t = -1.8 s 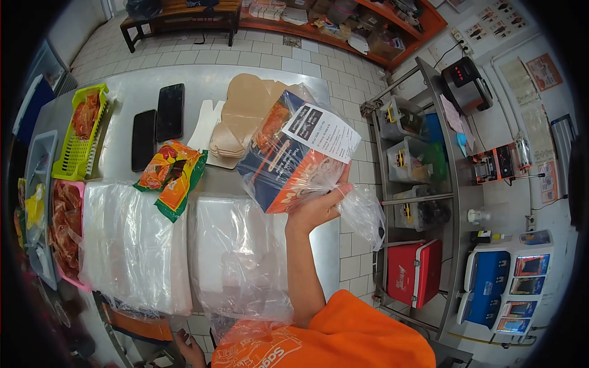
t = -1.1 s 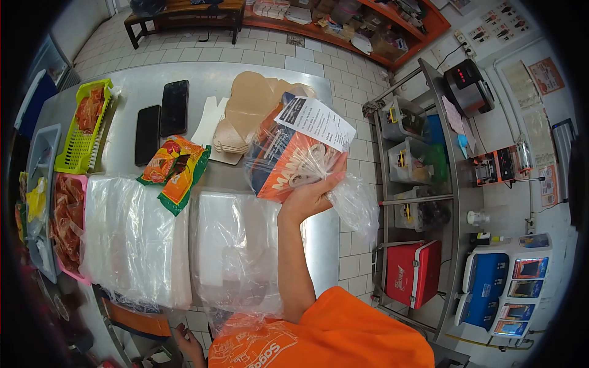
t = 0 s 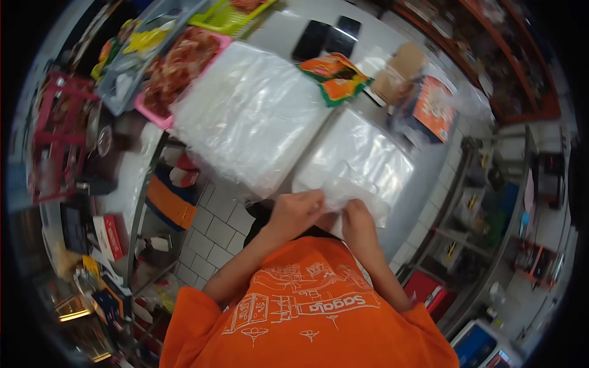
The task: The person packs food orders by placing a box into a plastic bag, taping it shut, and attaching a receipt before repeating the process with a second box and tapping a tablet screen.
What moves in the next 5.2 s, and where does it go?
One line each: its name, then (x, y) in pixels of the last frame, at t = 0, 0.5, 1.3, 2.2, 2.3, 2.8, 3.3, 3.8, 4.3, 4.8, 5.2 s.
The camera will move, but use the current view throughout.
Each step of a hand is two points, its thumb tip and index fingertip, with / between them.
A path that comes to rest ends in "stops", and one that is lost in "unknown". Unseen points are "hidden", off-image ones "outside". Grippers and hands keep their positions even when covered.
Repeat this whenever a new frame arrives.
clear plastic bag: (342, 184) (334, 191) (356, 204) (152, 279) (131, 322) (168, 283) (199, 242) (129, 295) (136, 332) (143, 337) (149, 325)
clear plastic bag: hidden hidden hidden (142, 239) (133, 272) (222, 191) (393, 73) hidden hidden hidden hidden
left hand: (328, 209)/(318, 205) (321, 218)/(306, 214) (349, 190)/(346, 168) (156, 304)/(152, 301) (142, 321)/(133, 316) (137, 286)/(129, 265) (203, 262)/(203, 257) (134, 298)/(124, 292) (147, 338)/(140, 345) (149, 341)/(148, 342) (162, 326)/(162, 324)
right hand: (345, 218)/(345, 213) (341, 194)/(343, 188) (384, 174)/(376, 157) (148, 229)/(148, 223) (151, 283)/(150, 282) (169, 273)/(164, 257) (339, 102)/(338, 79) (116, 273)/(102, 242) (135, 329)/(128, 324) (130, 331)/(123, 337) (155, 331)/(151, 324)

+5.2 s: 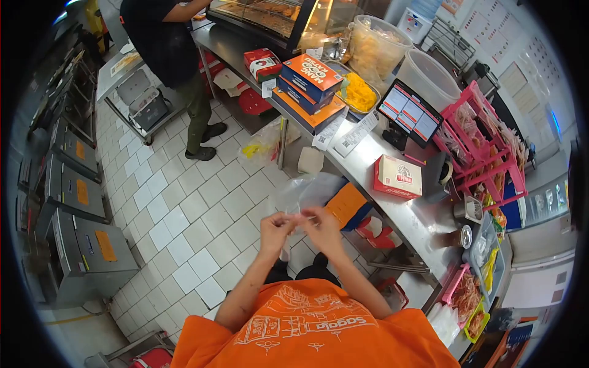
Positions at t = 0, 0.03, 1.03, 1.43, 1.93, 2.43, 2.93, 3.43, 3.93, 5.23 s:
clear plastic bag: (302, 198) (295, 203) (277, 238) (265, 243) (261, 240) (262, 158) (300, 199) (318, 246) (343, 229) (432, 179)
red and cream chicken box: (398, 177) (398, 177) (398, 177) (398, 177) (398, 177) (398, 177) (398, 177) (398, 177) (398, 177) (483, 189)
left hand: (295, 220)/(297, 221) (296, 223)/(298, 224) (279, 234)/(270, 233) (248, 235)/(242, 234) (204, 243)/(198, 242) (215, 201)/(213, 192) (260, 248)/(255, 243) (259, 252)/(262, 248) (286, 206)/(286, 218) (390, 158)/(398, 163)
right hand: (301, 218)/(309, 210) (296, 221)/(302, 216) (287, 233)/(285, 234) (283, 239)/(288, 239) (332, 215)/(340, 219) (336, 168)/(334, 163) (342, 234)/(338, 224) (367, 243)/(360, 247) (390, 236)/(393, 235) (480, 189)/(490, 163)

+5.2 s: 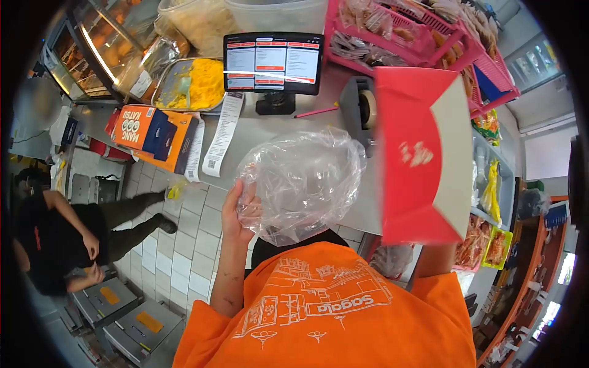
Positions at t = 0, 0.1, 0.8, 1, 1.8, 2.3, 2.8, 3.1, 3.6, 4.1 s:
clear plastic bag: (300, 186) (278, 190) (259, 172) (256, 174) (255, 148) (293, 166) (323, 175) (323, 175) (323, 175) (299, 171)
red and cream chicken box: (421, 155) (347, 171) (291, 178) (288, 178) (289, 166) (314, 176) (330, 177) stops
thin clear plastic glove: hidden hidden hidden hidden hidden hidden hidden hidden (481, 176) (519, 165)
left hand: (234, 181)/(248, 181) (248, 175)/(258, 175) (252, 188)/(250, 180) (235, 170)/(232, 168) (218, 125)/(203, 125) (263, 195)/(262, 170) (332, 249)/(328, 241) (361, 238)/(359, 231) (374, 234)/(374, 225) (265, 210)/(212, 183)
right hand: (393, 193)/(419, 98) (345, 208)/(355, 109) (317, 166)/(340, 138) (340, 184)/(346, 176) (419, 179)/(432, 176) (334, 215)/(349, 203) (464, 183)/(466, 181) (457, 186)/(458, 184) (479, 185)/(478, 182) (521, 183)/(524, 179)

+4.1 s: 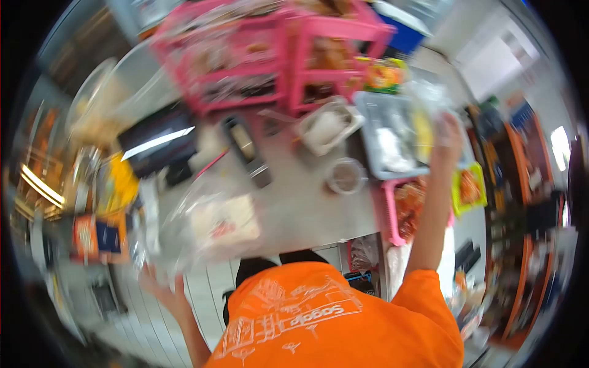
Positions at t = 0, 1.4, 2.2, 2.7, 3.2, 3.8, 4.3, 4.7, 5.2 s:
clear plastic bag: (202, 228) (199, 204) (214, 195) (202, 238) (197, 247) (157, 245) (189, 249) (201, 254) (200, 253)
red and cream chicken box: (225, 224) (225, 224) (227, 217) (214, 232) (213, 236) (181, 247) (204, 231) (220, 234) (220, 227)
left hand: (182, 272)/(141, 266) (119, 230)/(128, 214) (205, 211)/(198, 203) (221, 241)/(206, 216) (226, 229)/(215, 214) (166, 226)/(172, 214) (206, 235)/(208, 209) (225, 234)/(227, 215) (224, 232)/(217, 230)
right hand: (441, 120)/(444, 113) (182, 225)/(184, 220) (215, 227)/(219, 199) (203, 233)/(200, 217) (215, 227)/(216, 197) (179, 268)/(172, 219) (241, 238)/(234, 226) (334, 113)/(338, 109) (346, 101)/(350, 97)

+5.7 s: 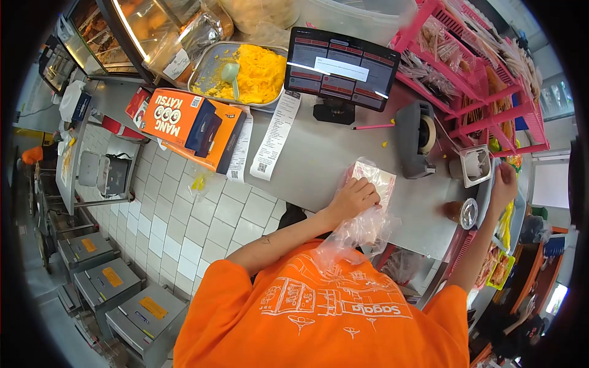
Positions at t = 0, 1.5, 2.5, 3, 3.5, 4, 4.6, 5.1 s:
clear plastic bag: (363, 219) (370, 195) (359, 194) (359, 200) (359, 200) (357, 200) (372, 216) (368, 210)
left hand: (374, 205)/(375, 199) (368, 204)/(371, 192) (368, 200)/(367, 196) (365, 196)/(365, 194) (370, 199)/(368, 196) (361, 207)/(364, 197) (372, 211)/(376, 205) (366, 212)/(370, 203)
right hand: (497, 167)/(499, 163) (381, 208)/(386, 203) (376, 213)/(377, 212) (378, 208)/(379, 208) (376, 211)/(376, 211) (378, 206)/(378, 205) (382, 216)/(384, 208) (384, 207)/(389, 192)

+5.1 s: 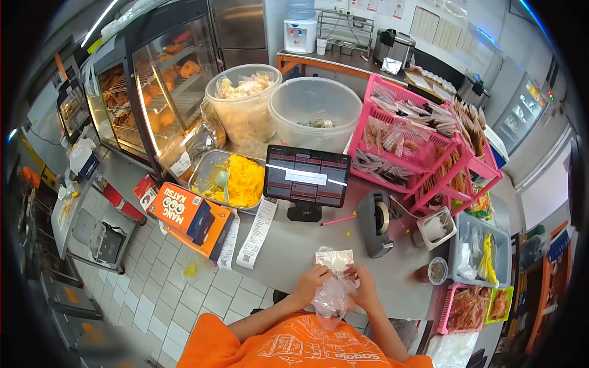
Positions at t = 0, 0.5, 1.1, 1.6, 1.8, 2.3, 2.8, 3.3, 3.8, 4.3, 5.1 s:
clear plastic bag: (333, 285) (313, 271) (310, 267) stops
red and cream chicken box: (335, 269) (314, 257) (320, 258) stops
long white paper receipt: (257, 233) (257, 233) (235, 250) (325, 324) (309, 330) (325, 324) (348, 303) (343, 314) (338, 319) (330, 322) (328, 328)
strip of clear tape: hidden hidden hidden hidden hidden (391, 255) (378, 315) (361, 302) (353, 304) (347, 303) (349, 317)
left hand: (332, 287)/(334, 279) (302, 277)/(301, 264) (230, 243)/(227, 240) (323, 340)/(322, 322) (310, 345)/(309, 328) (332, 326)/(331, 312) (357, 301)/(358, 293) (357, 308)/(356, 295) (354, 311)/(350, 306) (343, 313)/(340, 310) (346, 323)/(345, 320)
right hand: (347, 281)/(349, 268) (329, 266)/(333, 261) (389, 232)/(388, 235) (385, 234)/(384, 235) (392, 233)/(389, 232) (391, 263)/(391, 262) (384, 317)/(378, 315) (374, 308)/(364, 302) (363, 310)/(357, 300) (350, 308)/(348, 301) (357, 315)/(351, 313)

